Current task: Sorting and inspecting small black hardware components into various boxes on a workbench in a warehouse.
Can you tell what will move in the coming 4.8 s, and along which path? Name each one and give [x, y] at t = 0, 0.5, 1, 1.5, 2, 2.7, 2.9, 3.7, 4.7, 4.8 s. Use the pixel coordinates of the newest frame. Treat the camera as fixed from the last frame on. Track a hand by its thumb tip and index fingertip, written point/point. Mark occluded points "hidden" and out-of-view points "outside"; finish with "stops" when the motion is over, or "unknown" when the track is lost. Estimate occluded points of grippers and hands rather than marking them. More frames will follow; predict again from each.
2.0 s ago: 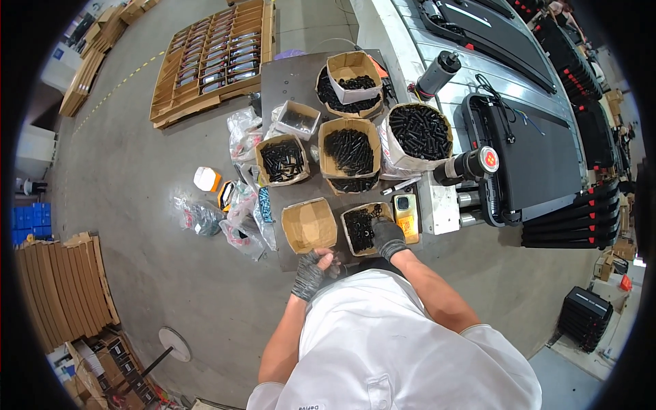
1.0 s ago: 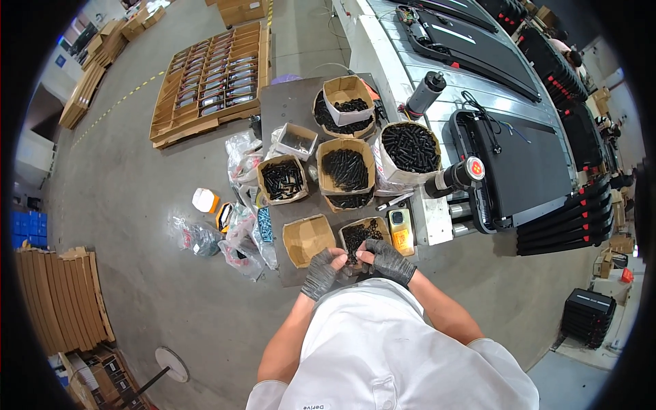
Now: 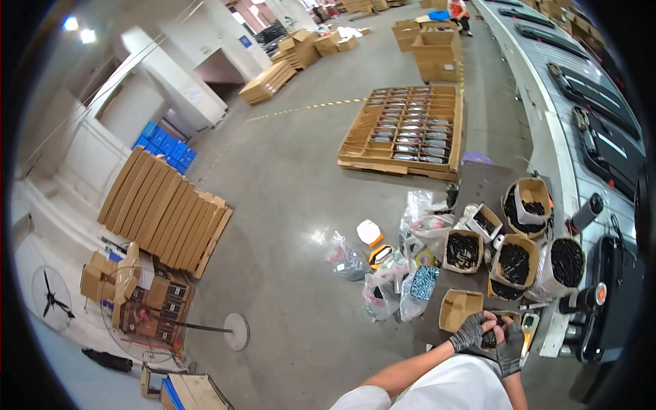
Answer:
handful of black bolts: [492, 330] [488, 326] [492, 335] [487, 332] [515, 268] hidden hidden hidden hidden hidden
left hand: [493, 322]/[494, 320] [494, 321]/[501, 316] [496, 328]/[501, 324] [488, 326]/[491, 323] [458, 326]/[459, 324] [452, 319]/[455, 318] [451, 307]/[453, 305] [455, 263]/[457, 259] [485, 322]/[483, 320] [483, 330]/[480, 329]
right hand: [501, 326]/[503, 319] [499, 322]/[497, 318] [499, 330]/[501, 326] [496, 327]/[498, 322] [512, 268]/[514, 262] [498, 258]/[498, 251] [498, 257]/[500, 249] [504, 336]/[506, 333] [490, 327]/[488, 315] [488, 335]/[484, 323]

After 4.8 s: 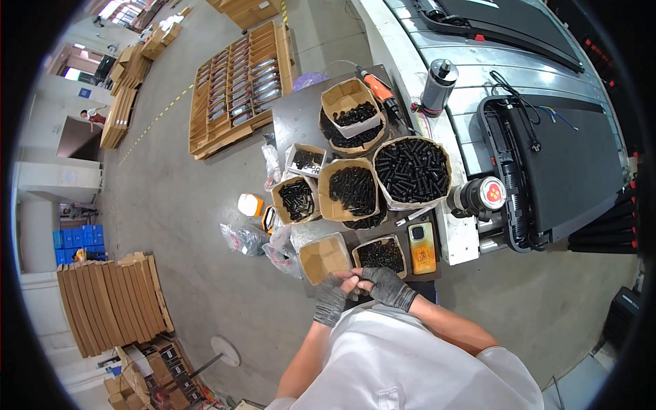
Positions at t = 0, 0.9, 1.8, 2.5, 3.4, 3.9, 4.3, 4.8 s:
handful of black bolts: [352, 287] hidden [345, 274] [333, 279] [331, 272] [354, 277] [358, 276] [360, 276]
left hand: [354, 279]/[353, 277] [327, 271]/[337, 274] [347, 265]/[358, 264] [332, 282]/[333, 277] [334, 275]/[335, 268] [353, 274]/[356, 268] [358, 272]/[359, 266] [359, 272]/[361, 265]
right hand: [360, 284]/[352, 272] [370, 292]/[368, 283] [352, 270]/[354, 259] [401, 284]/[404, 275] [389, 262]/[387, 254] [394, 262]/[385, 259] [392, 271]/[385, 261] [387, 270]/[384, 260]

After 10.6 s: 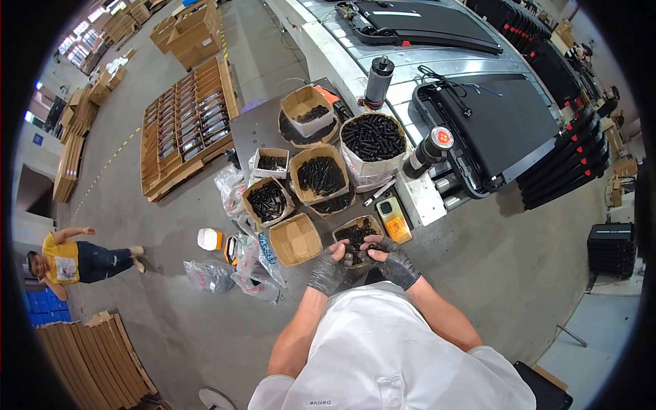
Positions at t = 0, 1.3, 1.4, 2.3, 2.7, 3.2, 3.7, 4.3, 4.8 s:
right hand: [372, 251]/[366, 241] [381, 243]/[375, 245] [382, 243]/[376, 245] [382, 248]/[370, 246] [381, 249]/[374, 242] [381, 247]/[370, 236] [387, 248]/[373, 242] [381, 253]/[371, 244] [377, 250]/[370, 242]

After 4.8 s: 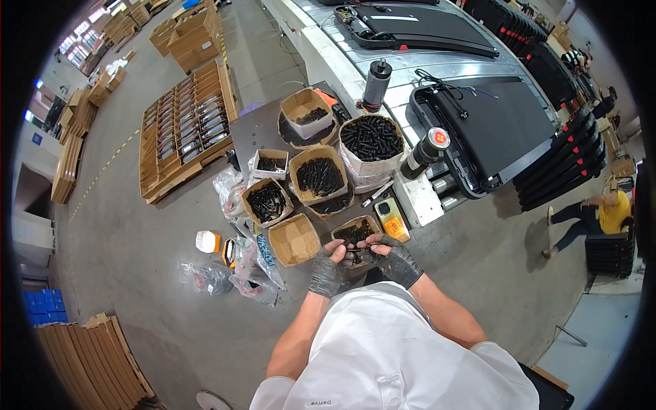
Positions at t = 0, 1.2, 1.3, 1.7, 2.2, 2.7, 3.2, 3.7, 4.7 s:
handful of black bolts: [347, 255] [343, 248] [337, 248] [339, 249] [339, 248] [338, 246] [343, 244] [343, 242] [340, 239]
handful of small black washers: [370, 252] [358, 246] [360, 244] [369, 248] [365, 249] [363, 247] [357, 245] [354, 245] [353, 235]
left hand: [343, 249]/[342, 242] [335, 240]/[343, 238] [331, 238]/[332, 235] [332, 240]/[332, 236] [333, 239]/[333, 234] [332, 238]/[332, 232] [336, 238]/[336, 232] [337, 237]/[336, 231] [344, 235]/[343, 224]
right hand: [376, 248]/[369, 240] [365, 236]/[355, 234] [367, 235]/[357, 230] [377, 239]/[361, 234] [367, 240]/[361, 237] [364, 241]/[356, 235] [357, 238]/[354, 234] [353, 239]/[352, 234] [352, 233]/[352, 227]

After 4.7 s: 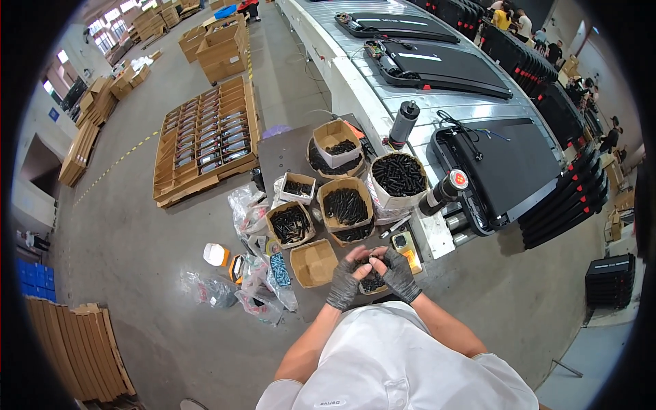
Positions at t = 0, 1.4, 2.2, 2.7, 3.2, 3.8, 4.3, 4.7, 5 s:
handful of black bolts: [363, 265] [346, 240] hidden hidden hidden hidden hidden hidden hidden
handful of small black washers: [374, 262] [356, 254] [368, 262] [374, 262] [378, 267] [380, 266] [384, 264] [381, 268] [386, 273]
left hand: [367, 262]/[366, 251] [343, 237]/[348, 230] [323, 220]/[324, 217] [301, 202]/[300, 196] [302, 236]/[293, 231] [308, 231]/[303, 227] [299, 226]/[299, 226] [294, 225]/[291, 223] [305, 235]/[302, 233]
right hand: [374, 260]/[373, 255] [358, 243]/[345, 251] [372, 247]/[359, 255] [377, 253]/[368, 254] [384, 257]/[373, 259] [384, 255]/[377, 256] [390, 252]/[380, 252] [380, 260]/[376, 258] [382, 259]/[378, 264]

